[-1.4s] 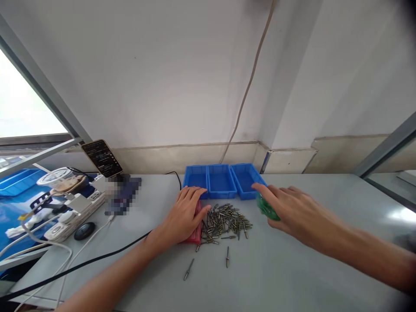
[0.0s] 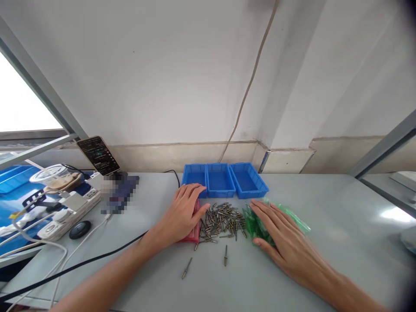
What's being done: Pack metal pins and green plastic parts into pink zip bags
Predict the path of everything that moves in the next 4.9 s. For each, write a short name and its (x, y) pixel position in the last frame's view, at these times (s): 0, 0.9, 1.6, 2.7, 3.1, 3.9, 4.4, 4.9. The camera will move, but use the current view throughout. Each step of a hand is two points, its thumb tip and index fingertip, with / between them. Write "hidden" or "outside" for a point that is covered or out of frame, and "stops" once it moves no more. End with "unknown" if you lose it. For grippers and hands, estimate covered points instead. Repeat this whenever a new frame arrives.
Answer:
bunch of green plastic parts: (273, 222) (278, 223) (276, 223) (271, 229) (272, 231) (264, 234) (264, 234) (270, 235)
left hand: (207, 204)/(208, 189) outside/(225, 267) (250, 298)/(239, 239) (200, 193)/(199, 195) (200, 197)/(199, 200) (200, 200)/(199, 204) stops
right hand: (255, 235)/(251, 205) (239, 248)/(236, 211) (236, 231)/(227, 208) (237, 213)/(238, 218) (239, 211)/(238, 215) (251, 193)/(254, 207) (250, 193)/(255, 207) (243, 206)/(249, 217)

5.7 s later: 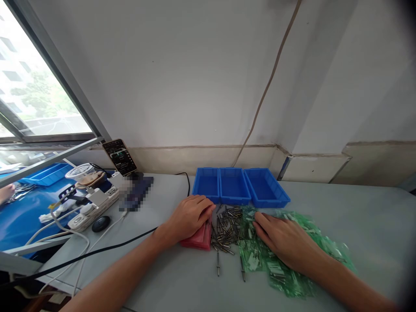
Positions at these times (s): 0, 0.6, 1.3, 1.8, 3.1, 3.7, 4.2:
left hand: (212, 207)/(211, 212) (212, 207)/(211, 212) (212, 204)/(215, 202) (215, 208)/(222, 199) (217, 208)/(226, 196) stops
right hand: (257, 223)/(262, 233) (256, 224)/(261, 232) (263, 214)/(259, 207) (256, 214)/(249, 193) (255, 216)/(247, 197) stops

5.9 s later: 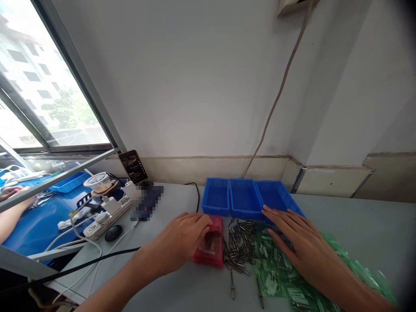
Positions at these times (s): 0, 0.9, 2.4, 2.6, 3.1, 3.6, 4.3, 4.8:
pink zip bag: (209, 237) (239, 219) (243, 220) (241, 218) (239, 222) (240, 224) (246, 225) (247, 224)
left hand: (204, 227)/(211, 233) (232, 204)/(233, 188) (229, 212)/(227, 218) (229, 210)/(225, 194) (226, 221)/(235, 213) (232, 230)/(225, 232) (229, 233)/(224, 239) (233, 236)/(230, 230)
right hand: (269, 232)/(260, 210) (247, 216)/(242, 225) (251, 207)/(252, 208) (254, 205)/(258, 204) (251, 218)/(244, 214) (254, 225)/(251, 233) (256, 224)/(254, 230) (259, 222)/(256, 221)

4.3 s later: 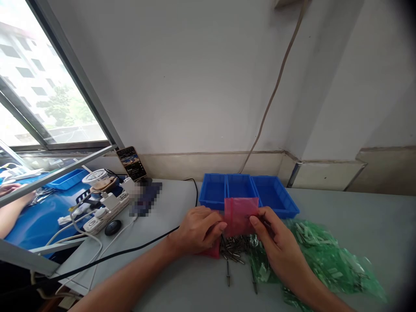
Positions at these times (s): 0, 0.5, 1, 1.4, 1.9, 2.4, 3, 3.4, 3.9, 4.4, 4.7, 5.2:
pink zip bag: (241, 217) (242, 216) (243, 220) (240, 215) (243, 229) (242, 227) (242, 222) (240, 230) (238, 219) (241, 226) (235, 217) (236, 213)
left hand: (224, 224)/(220, 230) (228, 228)/(225, 222) (220, 222)/(231, 218) (221, 224)/(236, 215) (223, 227)/(232, 221) (222, 230)/(233, 223) (221, 228)/(235, 217) (221, 221)/(230, 219) (225, 224)/(220, 204) (222, 217)/(231, 213) (222, 213)/(223, 204) (218, 218)/(235, 212)
right hand: (251, 216)/(249, 222) (254, 214)/(251, 214) (256, 211)/(249, 216) (252, 213)/(250, 221) (249, 216)/(245, 218) (248, 226)/(246, 223) (247, 220)/(246, 224) (251, 218)/(246, 219) (247, 219)/(245, 224) (249, 216)/(245, 218) (245, 220)/(245, 223) (250, 215)/(249, 216)

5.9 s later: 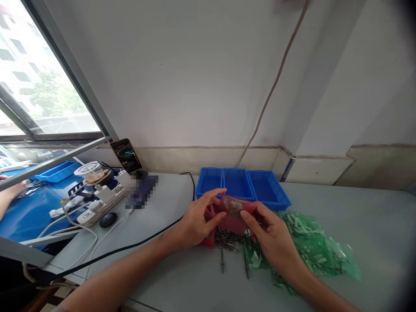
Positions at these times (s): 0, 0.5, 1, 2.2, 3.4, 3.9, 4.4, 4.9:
pink zip bag: (235, 215) (215, 185) (212, 184) stops
pink zip bag: hidden (201, 224) (201, 224) (203, 224) (233, 215) (232, 203) (239, 203) (237, 217)
left hand: (223, 214)/(224, 191) (210, 182)/(214, 177) (204, 182)/(211, 177) (208, 242)/(213, 225) (223, 209)/(229, 201) (228, 207)/(229, 214) (222, 209)/(232, 210) (223, 207)/(228, 197)
right hand: (242, 210)/(242, 218) (249, 204)/(247, 200) (250, 204)/(247, 200) (237, 225)/(229, 227) (246, 205)/(241, 210) (249, 208)/(240, 206) (248, 205)/(245, 204) (244, 205)/(242, 199)

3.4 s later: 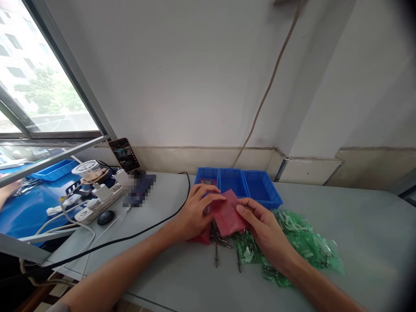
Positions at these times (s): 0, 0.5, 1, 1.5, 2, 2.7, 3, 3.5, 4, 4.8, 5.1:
pink zip bag: (228, 212) (227, 202) (233, 201) (232, 214) (232, 202) (233, 202) (233, 205) (234, 206) (231, 206) (232, 205) (235, 208)
left hand: (218, 207)/(224, 200) (223, 205)/(224, 212) (217, 206)/(227, 207) (218, 205)/(224, 196) (221, 206)/(218, 211) (223, 218)/(226, 212) (221, 215)/(230, 210) (217, 210)/(230, 202) (219, 207)/(224, 204) (219, 219)/(223, 214) (218, 220)/(226, 209)
right hand: (239, 203)/(235, 208) (242, 206)/(235, 205) (242, 203)/(239, 202) (238, 203)/(237, 197) (239, 203)/(239, 209) (242, 200)/(246, 197) (248, 198)/(243, 203) (244, 199)/(245, 204) (245, 199)/(239, 205) (241, 200)/(248, 206) (244, 200)/(243, 207)

